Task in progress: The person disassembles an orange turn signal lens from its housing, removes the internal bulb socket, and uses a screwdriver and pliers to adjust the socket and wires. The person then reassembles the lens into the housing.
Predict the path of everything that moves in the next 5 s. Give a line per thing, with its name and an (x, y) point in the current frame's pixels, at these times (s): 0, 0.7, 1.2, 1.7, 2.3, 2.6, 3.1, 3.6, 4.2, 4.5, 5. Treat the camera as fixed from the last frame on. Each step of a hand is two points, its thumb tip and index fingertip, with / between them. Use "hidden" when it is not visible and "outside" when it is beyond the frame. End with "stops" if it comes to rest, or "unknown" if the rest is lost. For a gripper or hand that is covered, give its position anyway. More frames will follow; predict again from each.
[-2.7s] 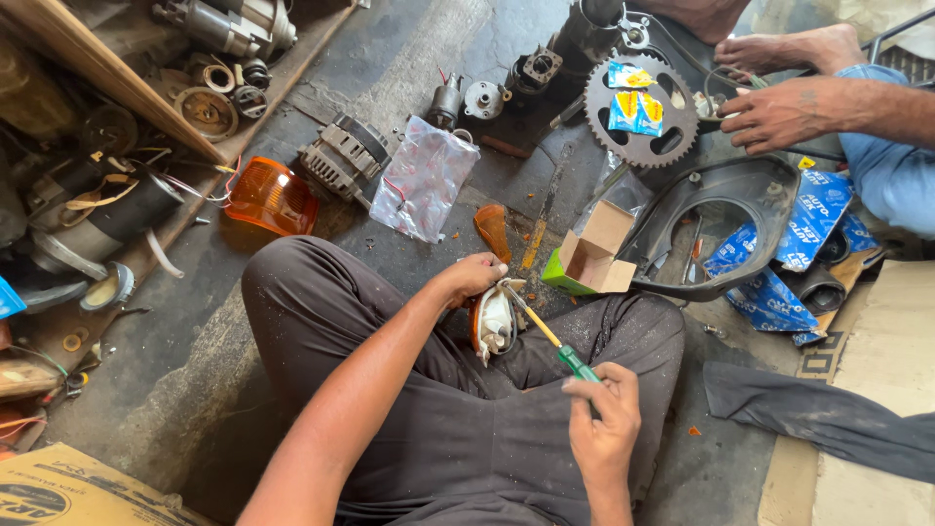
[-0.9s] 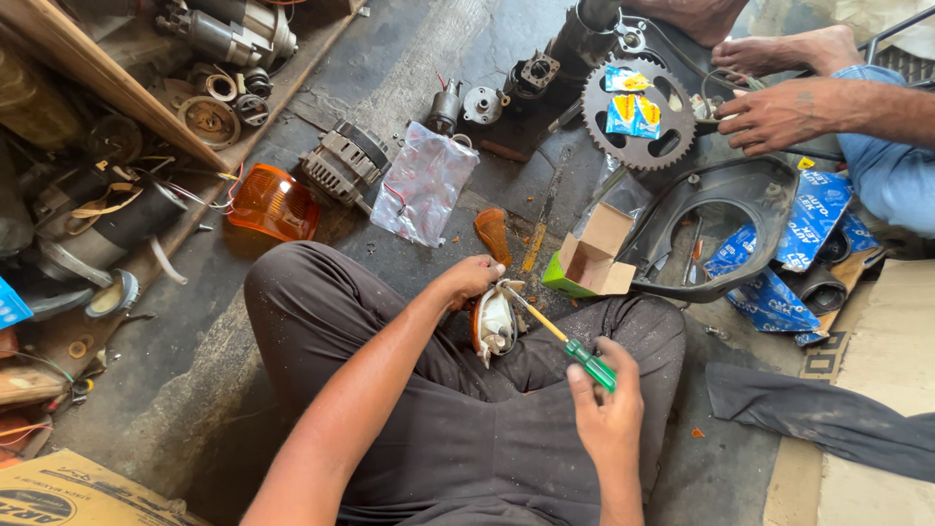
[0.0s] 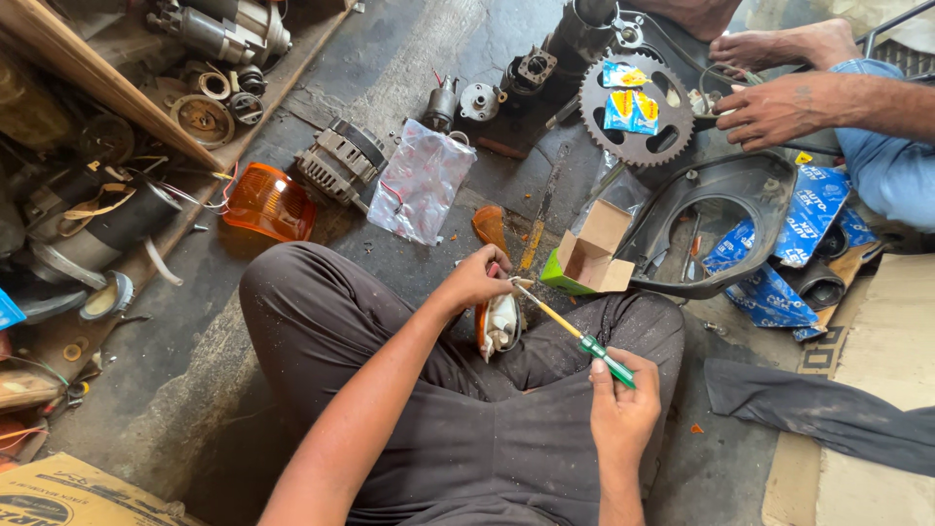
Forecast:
green-handled screwdriver with yellow shaft: (577, 335) (546, 274) (547, 261) (519, 331) (519, 327) (511, 325) (507, 326) (502, 329) (608, 331) (601, 314) (603, 300)
white turn signal housing with orange lens: (498, 321) (501, 310) (495, 310) (503, 319) (498, 347) (493, 344) (489, 344) (485, 343) (500, 377) stops
red-handled pliers: (500, 273) (497, 268) (490, 268) (480, 256) (462, 236) (459, 240) (464, 253) (456, 263) (499, 291) stops
left hand: (514, 287)/(508, 272) (509, 279)/(510, 268) (505, 277)/(504, 265) (510, 282)/(514, 275) (466, 243)/(440, 166) (463, 244)/(441, 184) (469, 260)/(455, 212) (453, 238)/(447, 223) (492, 249)/(491, 246) stops
right hand: (597, 364)/(611, 353) (527, 276)/(541, 268) (530, 258)/(541, 258) (478, 353)/(502, 299) (486, 316)/(506, 306) (476, 312)/(497, 306) (474, 316)/(495, 306) (467, 318)/(490, 306) (698, 321)/(649, 341) (677, 290)/(639, 313) (693, 275)/(639, 283)

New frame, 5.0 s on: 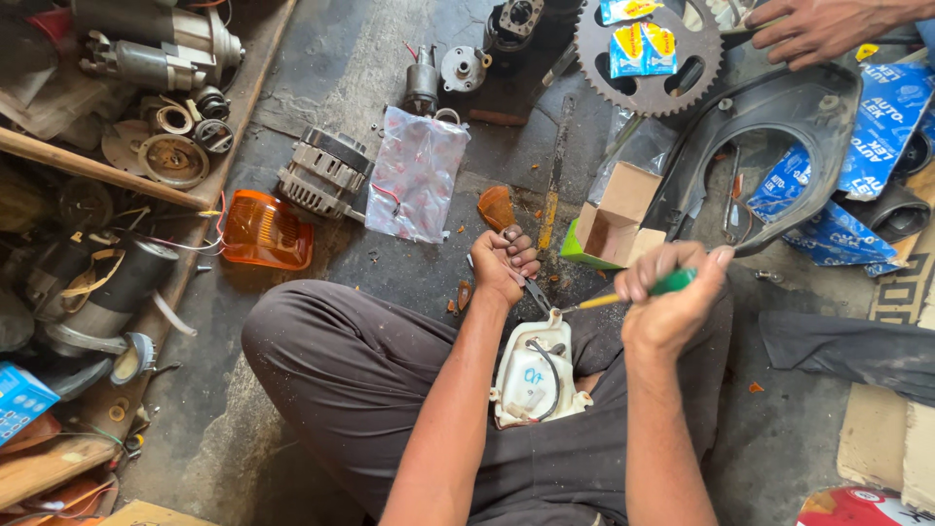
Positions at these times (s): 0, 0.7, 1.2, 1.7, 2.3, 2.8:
green-handled screwdriver with yellow shaft: (631, 294) (635, 301) (628, 306) (624, 303) (645, 307) (636, 326)
white turn signal housing with orange lens: (536, 374) (543, 386) (549, 392) (553, 395) (549, 393) (556, 405)
red-handled pliers: (524, 281) (527, 292) (523, 298) (521, 303) (518, 303) (528, 312)
left hand: (504, 236)/(506, 237) (504, 253)/(509, 252) (496, 261)/(502, 259) (495, 262)/(501, 260) (484, 267)/(489, 263) (498, 278)/(502, 276)
right hand: (736, 254)/(670, 269) (694, 270)/(672, 284) (685, 273)/(669, 293) (674, 263)/(666, 287) (725, 282)/(670, 292) (684, 288)/(671, 323)

